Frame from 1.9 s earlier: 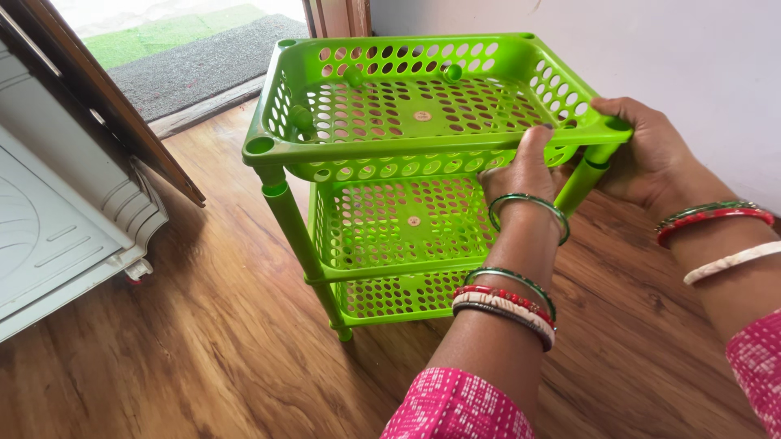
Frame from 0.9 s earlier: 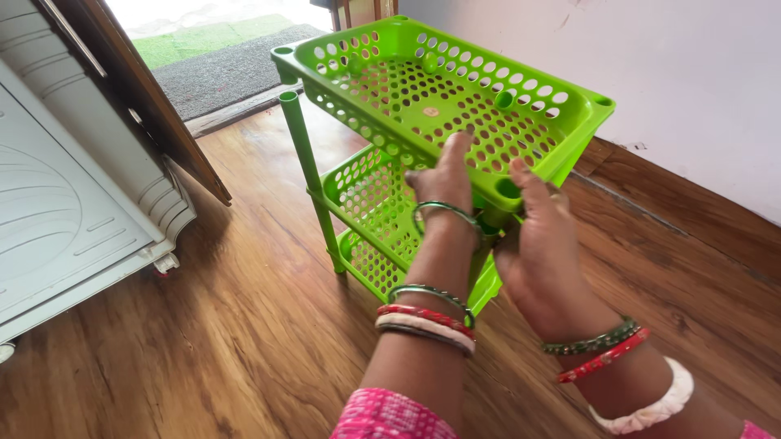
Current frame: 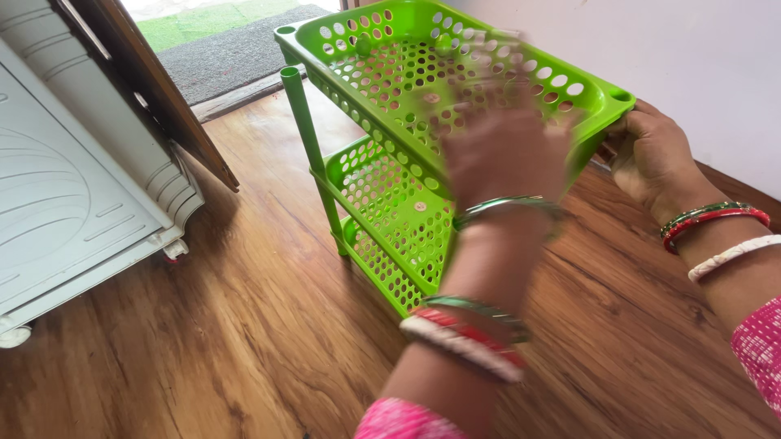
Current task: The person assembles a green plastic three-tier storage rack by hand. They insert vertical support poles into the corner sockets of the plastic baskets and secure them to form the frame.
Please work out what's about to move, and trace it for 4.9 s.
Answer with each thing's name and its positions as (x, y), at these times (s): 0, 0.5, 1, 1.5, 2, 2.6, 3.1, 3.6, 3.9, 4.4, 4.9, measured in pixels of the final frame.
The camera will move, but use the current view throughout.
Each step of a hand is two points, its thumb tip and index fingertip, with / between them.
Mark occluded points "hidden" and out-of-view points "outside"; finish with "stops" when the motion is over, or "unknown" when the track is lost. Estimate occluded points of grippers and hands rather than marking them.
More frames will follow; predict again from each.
green perforated plastic basket: (437, 95) (429, 103) (428, 110) (428, 111) (427, 109) (424, 108) (437, 99) (451, 96) (458, 91) (482, 88) (539, 114)
green plastic support pole: (449, 274) (425, 276) stops
left hand: (571, 117)/(509, 45) (583, 137)/(577, 145) (583, 150)/(569, 158) (583, 146)/(568, 157) (581, 146)/(572, 155) (569, 136)/(518, 94) (456, 151)/(368, 145) (489, 157)/(416, 159) (533, 162)/(449, 160) (418, 135)/(346, 154) (369, 129)/(347, 133)
right hand: (611, 121)/(597, 99) (602, 125)/(577, 111) (602, 136)/(580, 125) (609, 137)/(578, 129) (678, 102)/(588, 108) (570, 102)/(578, 94) (583, 110)/(623, 88) (547, 155)/(578, 136) (560, 153)/(578, 136) (663, 117)/(636, 118) (772, 153)/(731, 138)

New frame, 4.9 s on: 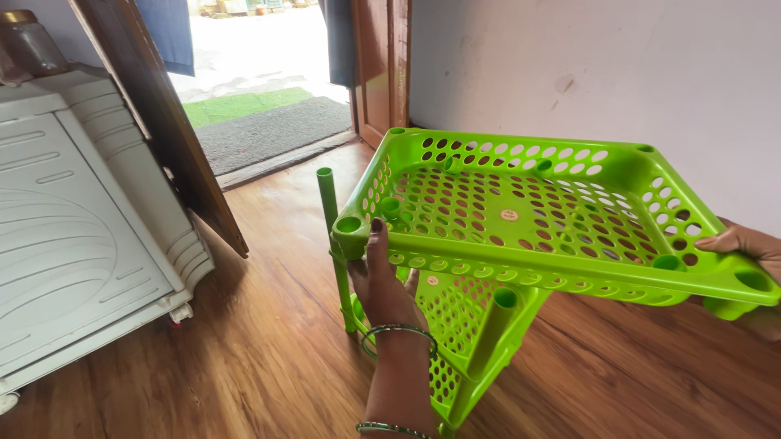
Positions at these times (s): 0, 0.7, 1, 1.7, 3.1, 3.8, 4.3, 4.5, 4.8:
green perforated plastic basket: (512, 213) (514, 232) (538, 224) (770, 273) (739, 362) (677, 361) (658, 375) stops
left hand: (379, 230)/(358, 228) (476, 255)/(430, 250) (516, 235)/(444, 244) outside/(662, 284) (701, 406)/(639, 376) (632, 377)/(598, 384) (641, 378)/(602, 374) (659, 373)/(618, 370) (700, 382)/(650, 364)
right hand: (702, 245)/(672, 230) (681, 268)/(649, 268) (722, 291)/(683, 281) (761, 363)/(724, 342) outside outside outside outside (727, 423)/(735, 426)

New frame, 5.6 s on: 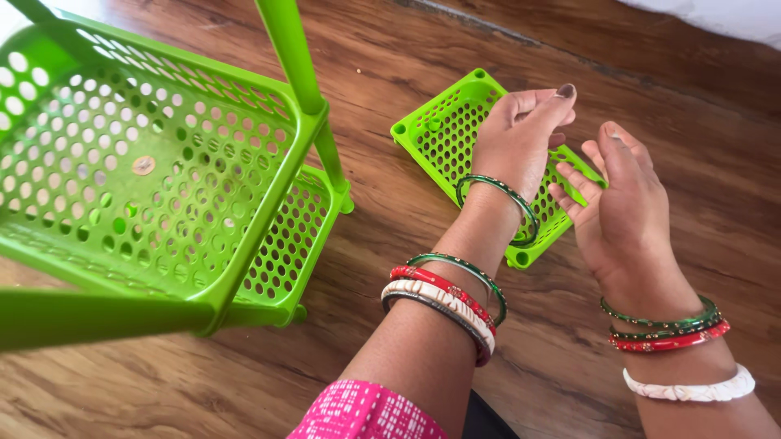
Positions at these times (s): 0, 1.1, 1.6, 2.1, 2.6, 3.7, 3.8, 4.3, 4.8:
green plastic support pole: (98, 317) (98, 317) (98, 317) (224, 100) (331, 125) (324, 80) (323, 75) (326, 68) (316, 75)
right hand: (611, 134)/(606, 125) (355, 262)/(316, 222) unknown

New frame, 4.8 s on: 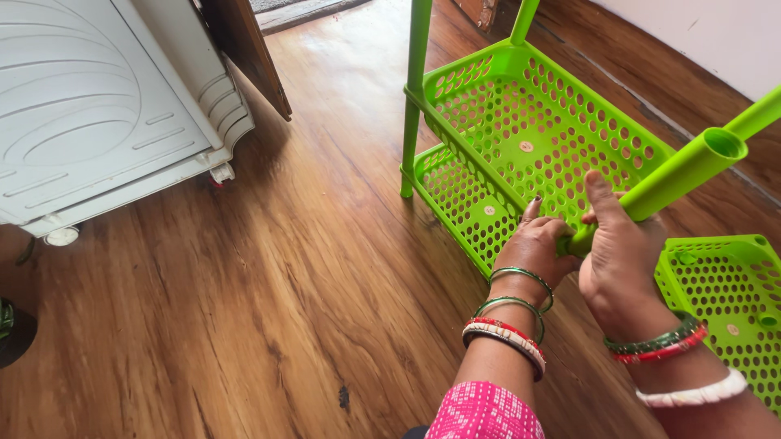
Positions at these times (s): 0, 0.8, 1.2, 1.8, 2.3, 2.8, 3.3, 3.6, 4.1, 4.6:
right hand: (594, 179)/(612, 194) (579, 201)/(599, 206) (581, 194)/(602, 202) (579, 214)/(589, 215) (575, 217)/(588, 225) (577, 203)/(593, 205) (583, 213)/(596, 223) (580, 208)/(589, 211) (574, 196)/(591, 206) (579, 203)/(592, 206)

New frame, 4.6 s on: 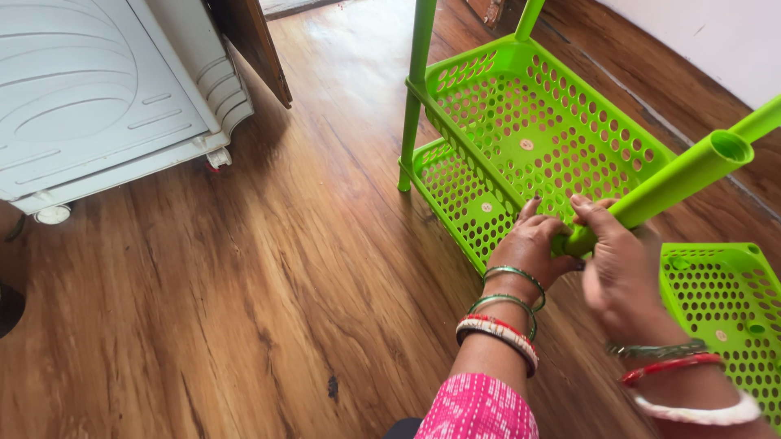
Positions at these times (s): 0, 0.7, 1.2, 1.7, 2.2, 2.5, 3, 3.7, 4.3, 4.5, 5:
right hand: (584, 207)/(598, 210) (582, 232)/(595, 228) (573, 204)/(593, 211) (575, 219)/(582, 219) (579, 230)/(586, 230) (572, 226)/(577, 230) (575, 246)/(596, 239) (587, 208)/(597, 206) (576, 223)/(586, 229) (572, 215)/(583, 215) (575, 223)/(583, 227)

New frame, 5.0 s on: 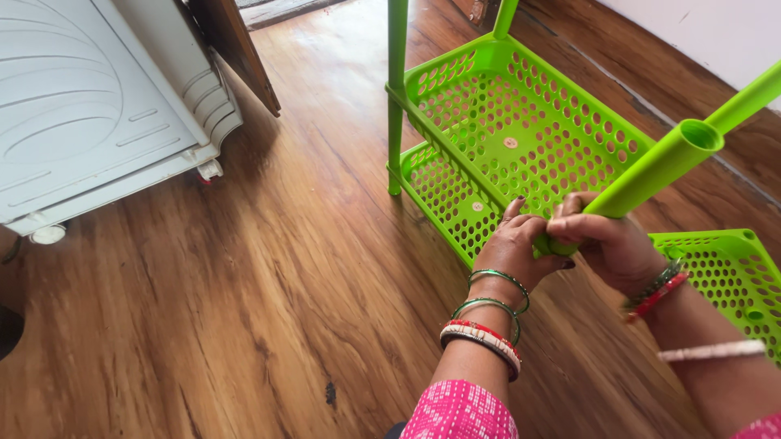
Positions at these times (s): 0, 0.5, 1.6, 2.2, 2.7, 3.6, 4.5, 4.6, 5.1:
left hand: (568, 269)/(551, 231) (557, 262)/(549, 232) (563, 268)/(552, 230) (558, 266)/(552, 235) (564, 269)/(551, 229) (557, 258)/(550, 230) (558, 260)/(548, 228) (561, 262)/(549, 228) (566, 266)/(548, 228)
right hand: (561, 220)/(570, 224) (559, 193)/(573, 204) (559, 213)/(574, 213) (562, 202)/(576, 209) (557, 215)/(570, 222) (556, 184)/(582, 198) (551, 197)/(570, 204) (551, 200)/(563, 208) (557, 205)/(565, 206)

